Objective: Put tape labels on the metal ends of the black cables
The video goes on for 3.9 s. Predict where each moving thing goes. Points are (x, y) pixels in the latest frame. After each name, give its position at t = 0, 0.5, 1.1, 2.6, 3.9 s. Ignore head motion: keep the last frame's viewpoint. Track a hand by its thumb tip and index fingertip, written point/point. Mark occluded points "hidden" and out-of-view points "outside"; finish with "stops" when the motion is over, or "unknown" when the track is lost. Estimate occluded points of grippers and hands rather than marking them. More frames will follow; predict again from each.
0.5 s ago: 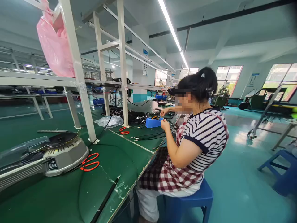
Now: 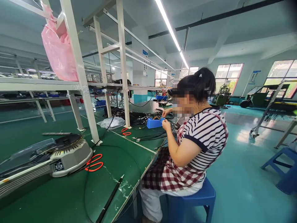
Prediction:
thick bundle of black cables with metal ends: hidden outside outside outside (192, 156)

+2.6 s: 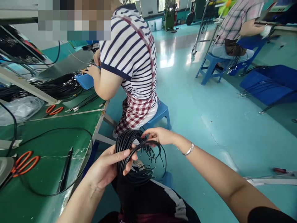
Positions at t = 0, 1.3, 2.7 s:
thick bundle of black cables with metal ends: (128, 149) (108, 97) (108, 115)
left hand: (130, 151)/(134, 147) (98, 80)/(102, 76) (78, 107)/(84, 102)
right hand: (147, 141)/(144, 137) (173, 146)/(171, 141) (155, 133)/(159, 130)

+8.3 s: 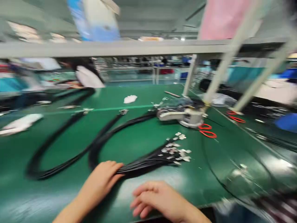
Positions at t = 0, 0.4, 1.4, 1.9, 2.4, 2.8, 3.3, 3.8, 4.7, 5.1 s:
thick bundle of black cables with metal ends: (94, 158) (104, 154) (111, 150) (110, 148) (110, 148) (105, 148) stops
slim black craft knife: hidden (243, 176) (219, 159) (208, 151) (199, 151) (180, 140) (209, 140) (209, 147) (214, 158) (203, 169)
left hand: (125, 173)/(127, 168) (144, 174)/(143, 157) (163, 151)/(159, 147) (175, 149)/(175, 146) (169, 141)/(168, 139) (162, 139)/(162, 141) (177, 149)/(178, 148) (185, 156)/(186, 150) (189, 162)/(190, 163) (184, 161)/(183, 163)
right hand: (143, 198)/(139, 197) (247, 220)/(237, 213) unknown

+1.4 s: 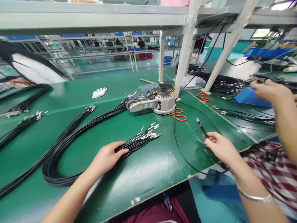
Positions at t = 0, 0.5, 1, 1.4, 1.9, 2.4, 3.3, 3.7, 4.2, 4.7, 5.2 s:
thick bundle of black cables with metal ends: (49, 168) (40, 168) (40, 168) (43, 166) (53, 162) stops
slim black craft knife: (178, 144) (169, 138) (162, 140) (145, 133) (164, 129) (165, 136) (171, 145) (165, 156) (157, 158) stops
single black cable with metal ends: hidden hidden hidden hidden (58, 170) (58, 172) (62, 172) (68, 172) (71, 169) stops
left hand: (128, 149)/(126, 144) (138, 144)/(140, 140) (132, 137)/(134, 134) (127, 136)/(129, 137) (136, 145)/(139, 143) (145, 150)/(147, 143) (149, 155)/(151, 155) (150, 152)/(149, 155) stops

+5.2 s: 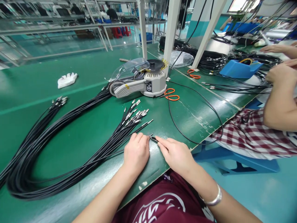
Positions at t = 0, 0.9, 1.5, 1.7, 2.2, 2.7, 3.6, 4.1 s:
slim black craft knife: (156, 141) (157, 140) (166, 129) (161, 127) (159, 128) (156, 123) (156, 139) (161, 135)
single black cable with metal ends: (46, 180) (48, 179) (42, 183) (36, 182) (31, 188) (31, 186) (37, 180) (37, 185)
left hand: (149, 138)/(148, 142) (148, 138)/(149, 143) (151, 139)/(154, 137) (150, 140)/(152, 141) (149, 138)/(151, 139) (146, 136)/(149, 133) (145, 135)/(145, 136) (145, 136)/(146, 136)
right hand: (161, 144)/(156, 137) (160, 143)/(155, 137) (158, 134)/(157, 135) (154, 132)/(156, 137) (153, 132)/(156, 139) (149, 125)/(153, 134) (154, 139)/(150, 136) (157, 136)/(156, 131)

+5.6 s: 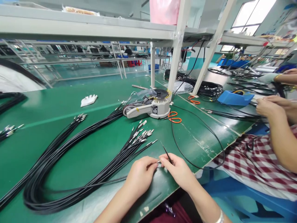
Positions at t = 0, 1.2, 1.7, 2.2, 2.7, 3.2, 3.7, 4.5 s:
slim black craft knife: (168, 157) (194, 144) stops
single black cable with metal ends: (58, 191) hidden (62, 191) stops
small yellow tape label: hidden (165, 99) (160, 138) (152, 155) stops
right hand: (162, 159)/(160, 162) (164, 98)/(163, 99) (161, 136)/(158, 138) (153, 157)/(153, 162) stops

